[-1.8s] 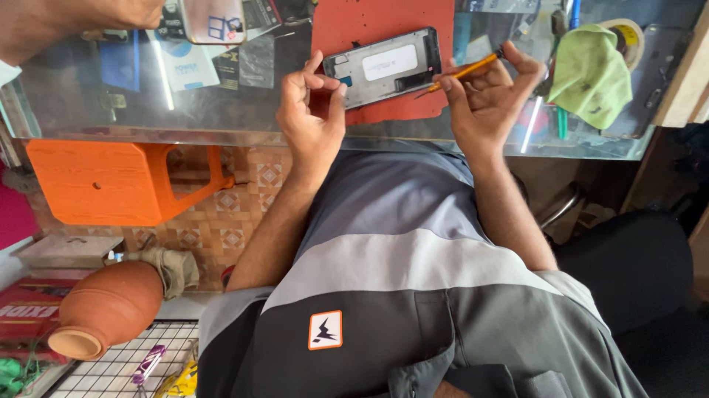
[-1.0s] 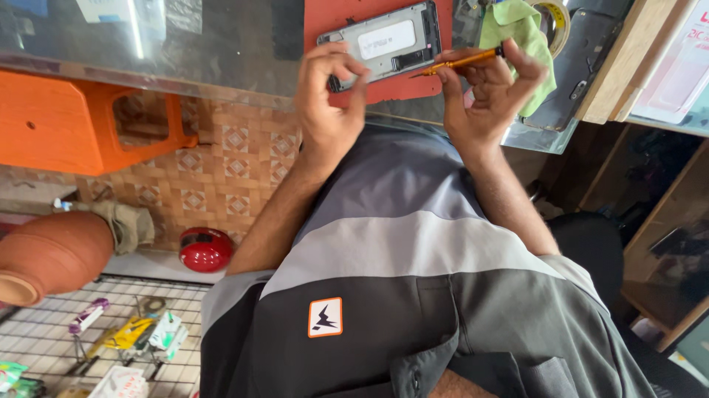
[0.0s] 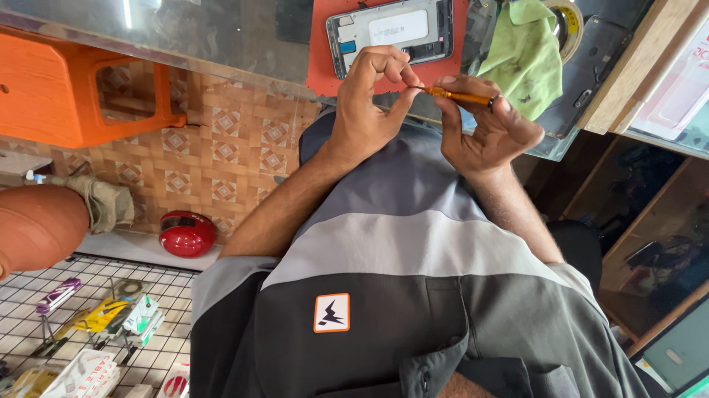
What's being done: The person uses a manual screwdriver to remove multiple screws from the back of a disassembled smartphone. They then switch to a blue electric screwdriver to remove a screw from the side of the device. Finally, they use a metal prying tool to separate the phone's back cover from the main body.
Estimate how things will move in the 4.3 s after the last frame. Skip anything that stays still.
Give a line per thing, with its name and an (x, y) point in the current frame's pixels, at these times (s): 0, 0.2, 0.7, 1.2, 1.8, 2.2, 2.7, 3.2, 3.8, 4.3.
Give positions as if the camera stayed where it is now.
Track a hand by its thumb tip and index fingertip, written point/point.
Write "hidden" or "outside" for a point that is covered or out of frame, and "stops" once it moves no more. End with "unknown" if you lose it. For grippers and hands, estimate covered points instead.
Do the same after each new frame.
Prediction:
orange manual screwdriver: (456, 96) (461, 95) (484, 81) (490, 56) (478, 58) (474, 56) (482, 54) (482, 53) (485, 54) (478, 62)
left hand: (416, 86)/(401, 64) (416, 87)/(398, 76) (437, 77)/(417, 68) (444, 65)/(454, 21) (426, 66)/(449, 38) (439, 66)/(451, 39) (448, 65)/(441, 23) (449, 64)/(440, 23) (446, 63)/(439, 6) unknown
right hand: (445, 99)/(500, 105) (447, 99)/(504, 102) (471, 86)/(525, 82) (482, 64)/(520, 60) (476, 63)/(496, 58) (464, 63)/(494, 56) (460, 50)/(514, 40) (467, 56)/(504, 45) (467, 59)/(504, 48) (468, 61)/(503, 60)

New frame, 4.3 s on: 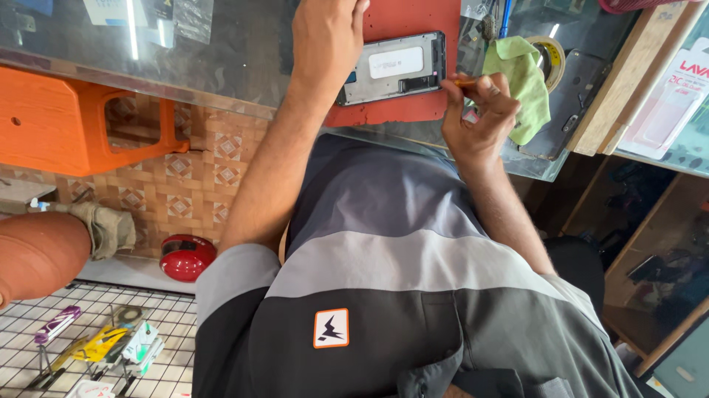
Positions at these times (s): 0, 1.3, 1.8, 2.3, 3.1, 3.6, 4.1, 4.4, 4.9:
orange manual screwdriver: (464, 83) (474, 81) (475, 79) (474, 75) (421, 122) (413, 124) (419, 112) (427, 96) (424, 88)
right hand: (455, 83)/(486, 81) (466, 91)/(501, 77) (467, 89)/(502, 74) (463, 86)/(497, 69) (409, 127)/(466, 124) (403, 128)/(443, 134) (411, 119)/(444, 116) (422, 103)/(447, 96) (422, 97)/(441, 90)

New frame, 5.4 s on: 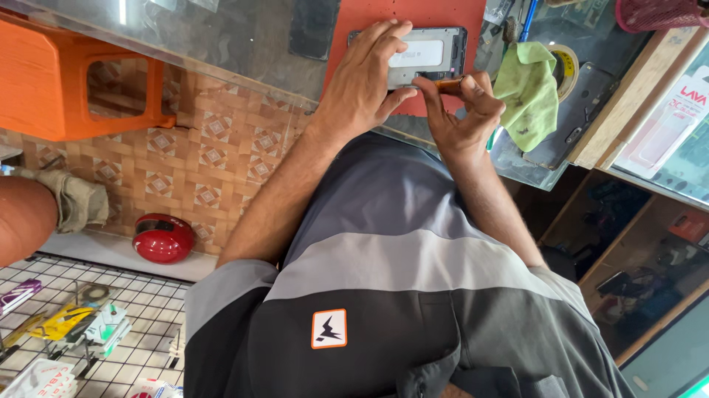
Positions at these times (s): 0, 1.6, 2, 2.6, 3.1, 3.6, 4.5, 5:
orange manual screwdriver: (445, 84) (444, 89) (453, 85) (460, 95) (422, 133) (415, 139) (411, 132) (407, 103)
right hand: (420, 80)/(468, 80) (440, 87)/(467, 92) (440, 88)/(472, 87) (444, 100)/(489, 96) (407, 132)/(465, 145) (402, 139)/(453, 147) (396, 134)/(441, 138) (401, 107)/(425, 105)

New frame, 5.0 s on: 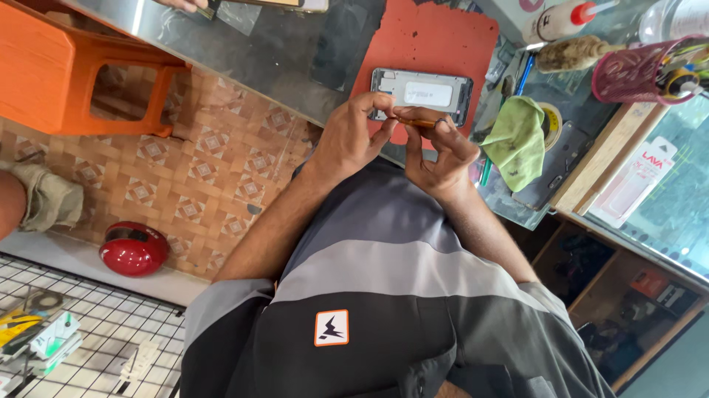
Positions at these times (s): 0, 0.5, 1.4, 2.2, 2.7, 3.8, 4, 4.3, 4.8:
disassembled smartphone body: (421, 97) (421, 97) (421, 97) (425, 96) (423, 98) (425, 98) (428, 96) (430, 96) (436, 96)
orange manual screwdriver: (421, 123) (430, 123) (437, 81) (423, 85) (417, 85) (423, 81) (423, 84) (419, 81) (439, 82)
left hand: (395, 117)/(382, 99) (398, 114)/(385, 94) (390, 92)/(397, 46) (371, 99)/(386, 64) (402, 124)/(386, 60) (399, 119)/(385, 63) (397, 118)/(386, 63) (397, 116)/(388, 62) (386, 100)/(375, 51)
right hand: (412, 127)/(440, 125) (417, 124)/(447, 128) (424, 87)/(454, 73) (415, 91)/(434, 79) (395, 81)/(420, 73) (398, 90)/(426, 81) (394, 80)/(425, 73) (393, 82)/(421, 76) (409, 92)/(441, 87)

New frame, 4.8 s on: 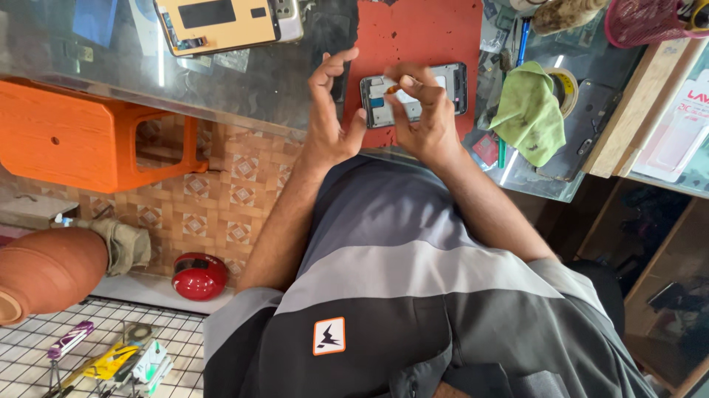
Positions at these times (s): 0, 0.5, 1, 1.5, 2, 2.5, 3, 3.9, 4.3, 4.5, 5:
disassembled smartphone body: (413, 95) (422, 90) (441, 79) (412, 79) (416, 90) (398, 86) (409, 108) (367, 127) (382, 148) (385, 162) (391, 168)
orange manual screwdriver: (394, 88) (552, 47) (616, 89) stops
blue electric screwdriver: hidden hidden hidden (502, 71) (502, 71) (493, 63) (480, 199) (542, 210) (590, 216) (572, 213) (569, 190)
red work mat: (414, 71) (414, 71) (414, 71) (415, 63) (381, 86) stops
left hand: (370, 107)/(345, 66) (410, 123)/(388, 62) (414, 109)/(404, 54) (378, 109)/(373, 53) (383, 82)/(371, 55) (350, 43)/(355, 32) (377, 99)/(403, 70) (440, 136)/(418, 78) (478, 141)/(468, 96) (481, 144)/(444, 109) (479, 140)/(451, 116)
right hand: (388, 96)/(413, 86) (514, 71)/(549, 53) (537, 110)/(542, 106) (441, 133)/(462, 104) (463, 200)/(461, 196) (440, 78)/(468, 68) (464, 193)/(461, 179) (477, 213)/(486, 175) (463, 200)/(490, 159) (458, 197)/(487, 157) (457, 196)/(485, 156)

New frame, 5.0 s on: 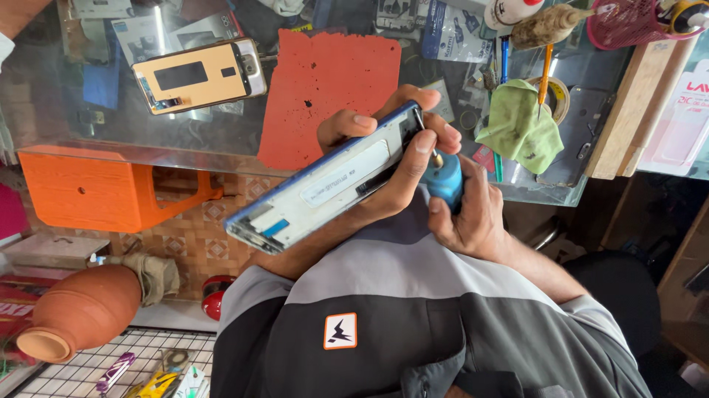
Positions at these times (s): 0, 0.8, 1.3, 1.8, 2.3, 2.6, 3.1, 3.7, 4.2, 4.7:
disassembled smartphone body: (327, 177) (323, 186) (328, 183) (325, 182) (325, 182) (325, 181) (327, 179) (317, 169) (301, 125) (302, 116)
blue electric screwdriver: (443, 179) (447, 175) (451, 172) (456, 172) (452, 173) (452, 174) (458, 173) (466, 170) (465, 174) (461, 169)
left hand: (427, 142)/(382, 124) (420, 137)/(369, 122) (424, 137)/(374, 120) (424, 141)/(378, 121) (423, 135)/(376, 117) (424, 135)/(377, 113) (424, 134)/(376, 110) (419, 141)/(386, 114) (384, 134)/(374, 84) (284, 226)/(377, 65)
right hand: (434, 197)/(456, 156) (432, 200)/(455, 158) (434, 197)/(458, 156) (437, 194)/(464, 152) (438, 194)/(467, 151) (437, 193)/(467, 150) (439, 191)/(472, 150) (448, 186)/(476, 147) (456, 190)/(479, 150) (461, 181)/(475, 147)

